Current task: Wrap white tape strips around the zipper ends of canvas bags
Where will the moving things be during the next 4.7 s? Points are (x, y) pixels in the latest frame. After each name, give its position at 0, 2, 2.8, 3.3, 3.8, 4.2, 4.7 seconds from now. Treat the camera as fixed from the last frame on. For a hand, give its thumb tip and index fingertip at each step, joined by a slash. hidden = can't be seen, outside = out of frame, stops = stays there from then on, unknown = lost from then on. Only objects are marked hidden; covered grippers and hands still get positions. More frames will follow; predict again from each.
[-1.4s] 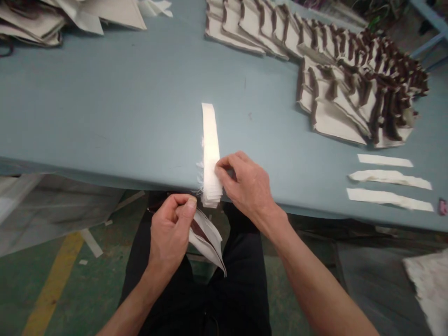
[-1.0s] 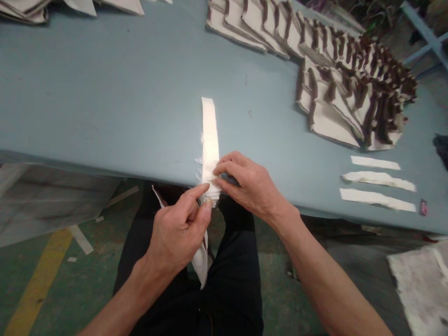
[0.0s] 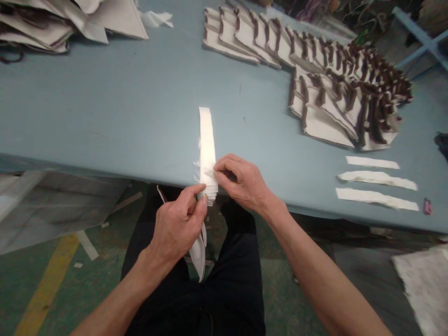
cream canvas bag with brown zipper: (197, 247) (185, 215) outside outside (229, 309) (205, 316) (173, 321)
white tape strip: (207, 147) outside outside (260, 298) outside outside outside
left hand: (203, 198)/(204, 185) (197, 189)/(201, 171) outside/(306, 285) outside/(291, 318) outside outside outside
right hand: (217, 173)/(216, 180) outside/(269, 7) outside (305, 318)/(280, 305) outside outside outside

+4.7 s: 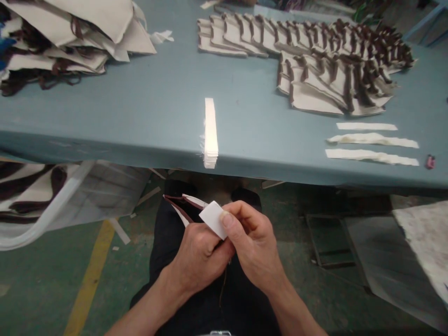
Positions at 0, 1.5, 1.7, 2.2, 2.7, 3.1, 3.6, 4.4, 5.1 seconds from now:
cream canvas bag with brown zipper: (190, 213) (218, 239) (208, 236) (217, 233) (232, 249) (207, 238) (195, 233) (229, 236) (225, 236)
white tape strip: (215, 219) (225, 211) (221, 216) (237, 224) (248, 227) (222, 212) (211, 223) (251, 227) (242, 222)
left hand: (232, 232)/(228, 252) (225, 212)/(224, 226) (221, 213)/(222, 228) (233, 227)/(240, 234) (227, 220)/(231, 239) (190, 224)/(194, 239) (182, 252)/(186, 258) (226, 222)/(235, 228) (224, 219)/(229, 235)
right hand: (220, 215)/(218, 226) (233, 214)/(229, 206) (227, 219)/(220, 213) (238, 227)/(235, 221) (245, 225)/(237, 222) (223, 210)/(219, 217) (207, 217)/(207, 229) (247, 223)/(251, 237) (236, 218)/(245, 230)

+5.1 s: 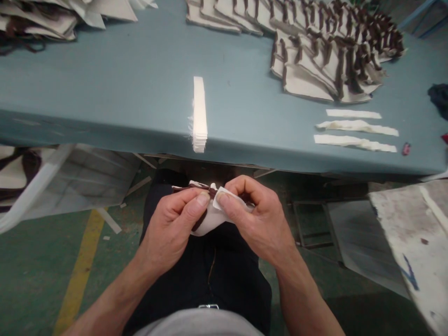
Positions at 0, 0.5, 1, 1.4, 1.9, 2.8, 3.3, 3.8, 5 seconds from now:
cream canvas bag with brown zipper: (209, 213) (206, 209) (204, 205) (196, 203) (206, 213) (197, 199) (199, 215) (210, 222) (230, 233)
white tape strip: (225, 199) (222, 197) (221, 200) (216, 212) (223, 229) (223, 236) (220, 267) (210, 271) (221, 265)
left hand: (208, 196)/(213, 213) (202, 194)/(215, 201) (209, 201)/(212, 208) (206, 204)/(214, 210) (204, 207)/(205, 216) (193, 195)/(201, 205) (195, 213)/(197, 227) (205, 218)/(196, 228) (211, 214)/(209, 225)
right hand: (220, 195)/(229, 207) (213, 193)/(221, 205) (210, 196)/(219, 206) (213, 194)/(211, 200) (206, 187)/(203, 193) (257, 219)/(257, 220) (206, 213)/(203, 206) (203, 211)/(231, 218) (220, 213)/(230, 220)

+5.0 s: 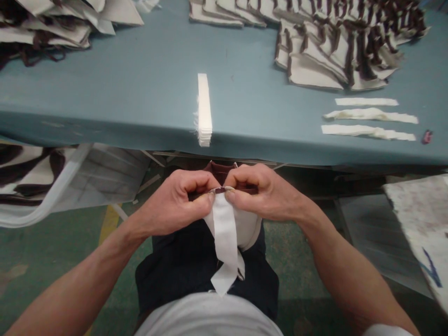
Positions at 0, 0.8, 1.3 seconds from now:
cream canvas bag with brown zipper: (234, 215) (227, 215) (224, 211)
left hand: (216, 198)/(214, 208) (209, 200)/(220, 209) (207, 191)/(219, 201)
right hand: (224, 197)/(234, 204) (223, 207)/(232, 205) (226, 202)/(234, 201)

